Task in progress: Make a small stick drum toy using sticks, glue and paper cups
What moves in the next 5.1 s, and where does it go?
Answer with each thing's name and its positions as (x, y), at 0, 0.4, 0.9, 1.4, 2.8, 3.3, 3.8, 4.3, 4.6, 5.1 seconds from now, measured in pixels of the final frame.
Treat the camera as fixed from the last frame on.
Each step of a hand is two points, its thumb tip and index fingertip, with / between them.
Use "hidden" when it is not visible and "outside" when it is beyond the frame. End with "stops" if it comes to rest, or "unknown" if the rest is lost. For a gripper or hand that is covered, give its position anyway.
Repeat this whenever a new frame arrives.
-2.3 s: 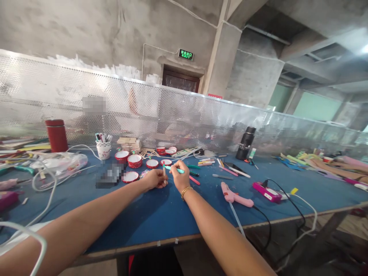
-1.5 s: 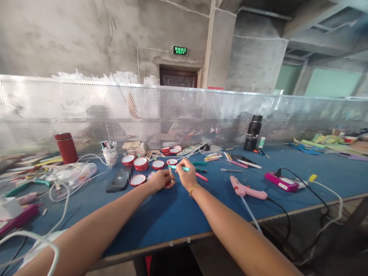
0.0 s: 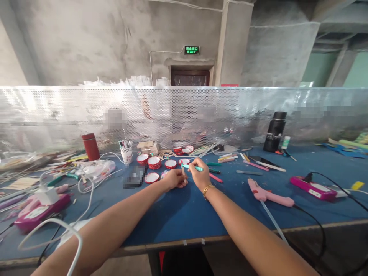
turquoise marker: (194, 168) (194, 168) (194, 167) (194, 167) (204, 154) (206, 163) (204, 161) (202, 161) (200, 160) (204, 164)
right hand: (191, 165)/(192, 169) (191, 164)/(192, 169) (191, 164)/(193, 168) (190, 164)/(192, 168) (206, 154)/(204, 153) (207, 164)/(207, 163) (203, 166)/(207, 167) (199, 170)/(200, 166) (202, 167)/(203, 166) (203, 168)/(207, 169)

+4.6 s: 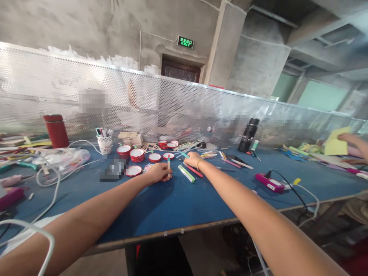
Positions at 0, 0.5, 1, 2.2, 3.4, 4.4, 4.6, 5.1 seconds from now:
turquoise marker: (187, 156) (191, 160) (190, 167) (190, 170) (186, 169) stops
right hand: (185, 163)/(186, 162) (186, 165)/(190, 165) (197, 170)/(196, 171) (193, 171)/(192, 172) (204, 176)/(206, 177) (190, 172)/(191, 173) (188, 177)/(190, 178) (193, 170)/(192, 170)

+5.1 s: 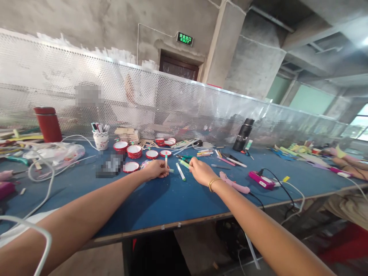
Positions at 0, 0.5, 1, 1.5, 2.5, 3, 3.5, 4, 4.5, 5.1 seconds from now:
lime green marker: (186, 165) (176, 164) (185, 163) (185, 148) (177, 166) stops
right hand: (189, 167)/(189, 168) (171, 172)/(176, 173) (186, 166)/(187, 169) (187, 149)/(184, 145) (172, 163)/(171, 162) (170, 162)/(170, 165) stops

